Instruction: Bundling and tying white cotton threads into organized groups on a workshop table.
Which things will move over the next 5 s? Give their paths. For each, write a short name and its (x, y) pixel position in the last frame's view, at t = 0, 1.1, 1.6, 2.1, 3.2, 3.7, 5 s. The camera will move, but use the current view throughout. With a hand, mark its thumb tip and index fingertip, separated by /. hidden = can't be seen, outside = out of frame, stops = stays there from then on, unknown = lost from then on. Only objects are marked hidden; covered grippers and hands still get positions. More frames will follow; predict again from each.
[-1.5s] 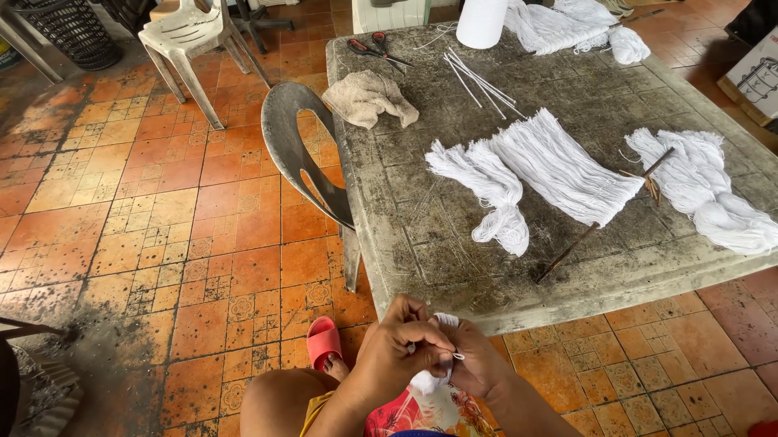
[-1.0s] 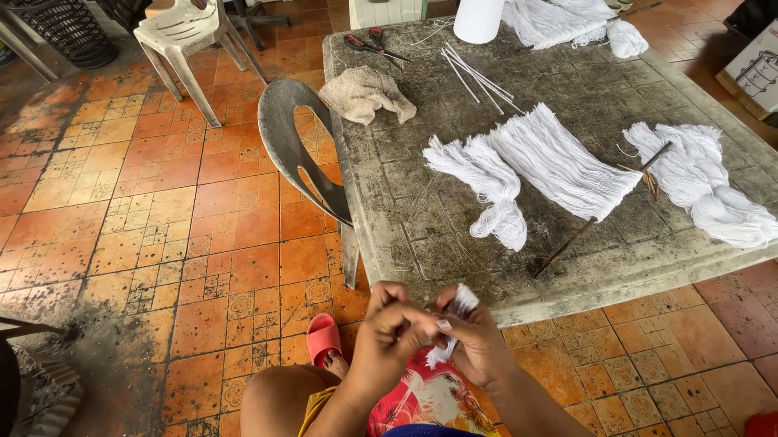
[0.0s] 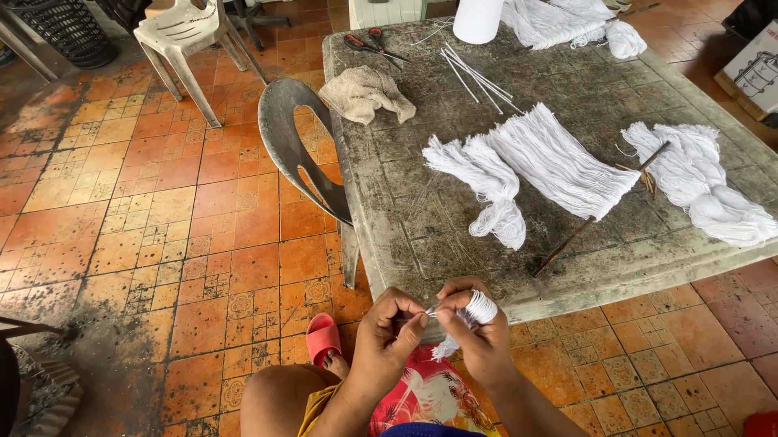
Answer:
small bunch of knotted white threads: (472, 316) (516, 224) (489, 230) (479, 224) (523, 215) (469, 298) (516, 298)
folded bundle of loose white threads: (487, 182) (491, 177) (480, 182) (479, 193) (501, 189) stops
single white thread: hidden hidden hidden hidden hidden (417, 262) (450, 264)
left hand: (424, 317)/(424, 321) (518, 395)/(522, 386) unknown
right hand: (442, 312)/(440, 314) (490, 244)/(504, 220) (469, 252)/(468, 237) (472, 247)/(454, 208) (505, 227)/(509, 192) (430, 267)/(430, 251) (531, 270)/(527, 273)

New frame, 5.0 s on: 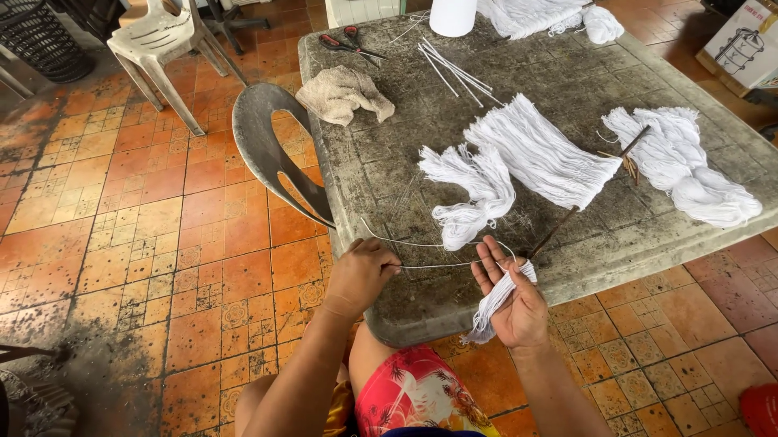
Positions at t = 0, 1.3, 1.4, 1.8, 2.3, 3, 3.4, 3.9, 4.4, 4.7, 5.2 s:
small bunch of knotted white threads: (498, 295) (544, 292) (551, 290) (494, 300) (485, 301) (473, 299) (471, 308) (458, 326) (579, 308) (510, 235) (485, 229)
single white thread: (432, 265) (456, 252) (457, 251) (427, 279) (438, 295) (427, 295) (430, 298) (434, 303) (517, 272) hidden hidden
left hand: (397, 270)/(393, 267) (371, 236)/(362, 218) (371, 238)/(362, 216) (411, 237)/(430, 239) (437, 301)/(437, 301) (420, 299)/(420, 293) (426, 303)/(425, 304) (437, 304)/(439, 302) (423, 265)/(427, 264) (431, 215)/(432, 214) (423, 214)/(424, 215)
right hand: (512, 266)/(509, 269) (546, 268)/(546, 271) (546, 264)/(546, 266) (457, 299)/(461, 290) (453, 299)/(450, 295) (439, 300)/(436, 298) (446, 303)/(441, 298) (467, 312)/(459, 314) (651, 257)/(659, 207) (482, 238)/(499, 199) (456, 237)/(478, 194)

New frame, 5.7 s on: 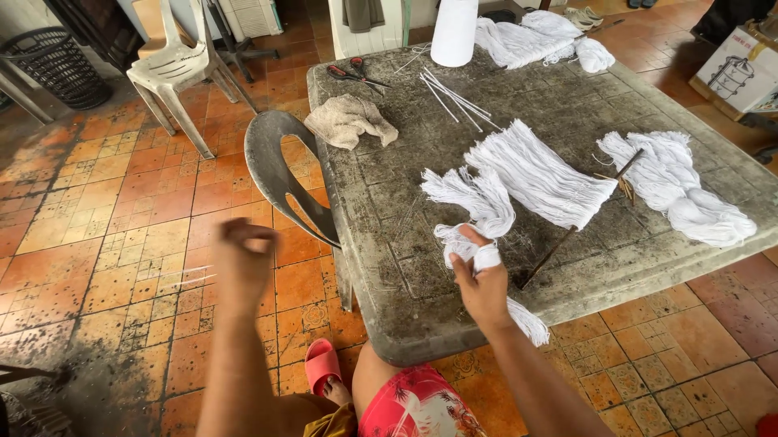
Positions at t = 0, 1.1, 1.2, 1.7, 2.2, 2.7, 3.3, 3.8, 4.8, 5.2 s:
small bunch of knotted white threads: (489, 259) (502, 301) (510, 301) (512, 300) (512, 300) (536, 299) (467, 312) (473, 313) (469, 313) (464, 325)
single white thread: (201, 274) (427, 266) (430, 270) (434, 273) (438, 274) (429, 272) (419, 310) stops
left hand: (273, 236)/(275, 236) (377, 272)/(374, 275) (371, 273)/(368, 274) (372, 279)/(371, 279) (391, 288)/(387, 288) (326, 277)/(323, 282) (428, 314)/(436, 298) (427, 316)/(428, 307) (420, 320)/(418, 314) (420, 316)/(421, 319)
right hand: (450, 257)/(462, 229) (514, 260)/(512, 263) (523, 264)/(521, 267) (527, 264)/(526, 267) (527, 265)/(524, 266) (528, 275)/(527, 276) (430, 312)/(430, 302) (438, 313)/(435, 308) (434, 312)/(432, 312) (437, 320)/(433, 314)

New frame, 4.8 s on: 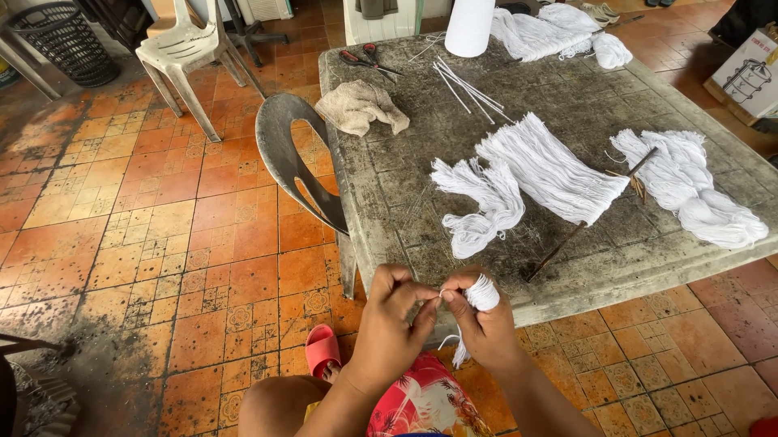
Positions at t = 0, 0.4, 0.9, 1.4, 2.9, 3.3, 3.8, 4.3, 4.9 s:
small bunch of knotted white threads: (481, 296) (477, 307) (460, 317) (459, 312) (497, 243) (481, 255) (468, 295) (489, 283) (489, 282)
single white thread: hidden hidden hidden hidden (394, 212) (240, 272) (415, 276) (436, 258) (441, 261)
left hand: (433, 301)/(431, 295) (433, 297)/(434, 300) (438, 298)/(442, 298) (441, 296)/(442, 308) (328, 214)/(334, 213) (322, 233)/(325, 237) (436, 256)/(435, 262) (381, 246)/(377, 248) (389, 262)/(387, 263)
right hand: (447, 294)/(445, 294) (450, 301)/(446, 295) (478, 283)/(461, 277) (435, 334)/(421, 272) (465, 241)/(485, 213) (453, 251)/(456, 230) (453, 251)/(450, 255) (516, 245)/(510, 253) (517, 245)/(509, 251)

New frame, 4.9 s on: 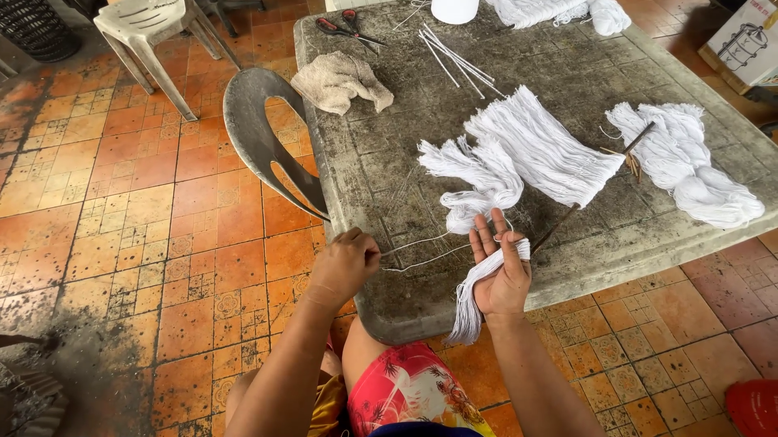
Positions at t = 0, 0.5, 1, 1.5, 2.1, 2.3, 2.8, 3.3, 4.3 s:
small bunch of knotted white threads: (479, 274) (478, 278) (518, 274) (444, 299) (421, 348) (423, 344) (456, 304) (460, 310) (535, 238)
single white thread: (428, 252) (434, 252) (395, 258) (407, 303) (441, 333) (407, 293) (420, 307) (426, 302) hidden
left hand: (374, 254)/(371, 255) (384, 269)/(379, 273) (284, 274)/(282, 272) (415, 307)/(424, 281) (429, 329)/(433, 323) (409, 307)/(409, 302) (413, 314)/(414, 309) (415, 309)/(414, 312) (435, 221)/(434, 219)
right hand: (509, 235)/(500, 241) (515, 237)/(506, 238) (498, 254)/(496, 254) (413, 299)/(412, 290) (415, 311)/(404, 311) (417, 304)/(416, 301) (423, 300)/(422, 296) (451, 294)/(441, 300) (512, 224)/(537, 190)

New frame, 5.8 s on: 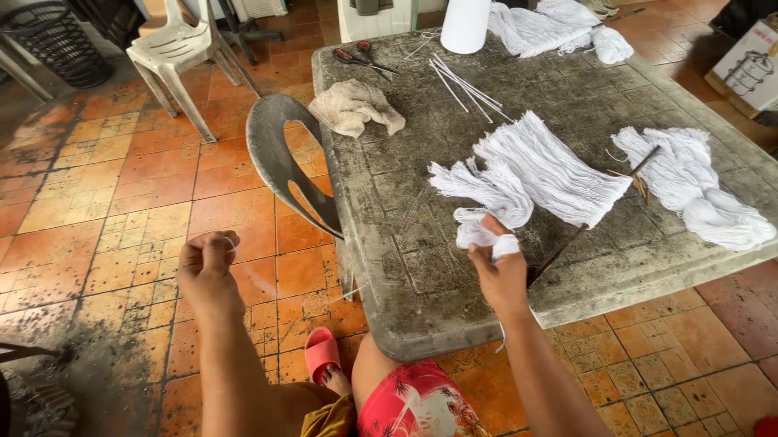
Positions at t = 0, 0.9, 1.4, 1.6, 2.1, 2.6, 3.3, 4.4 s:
small bunch of knotted white threads: (504, 246) (454, 290) (459, 304) (464, 301) (478, 296) (477, 295) (473, 295) (571, 311)
single white thread: (261, 277) (396, 289) (428, 263) (435, 258) (435, 283) (436, 283) (427, 286) (459, 287)
left hand: (227, 231)/(231, 244) (416, 267)/(414, 270) (410, 260)/(409, 263) (414, 257)/(412, 260) (360, 251)/(366, 245) (385, 263)/(379, 265) (367, 283)/(364, 284) (370, 286)/(363, 278)
right hand: (473, 250)/(485, 221) (413, 277)/(418, 271) (453, 268)/(459, 265) (467, 264)/(474, 261) (497, 255)/(503, 240) (497, 256)/(506, 255) (480, 262)/(489, 265) (551, 291)/(559, 288)

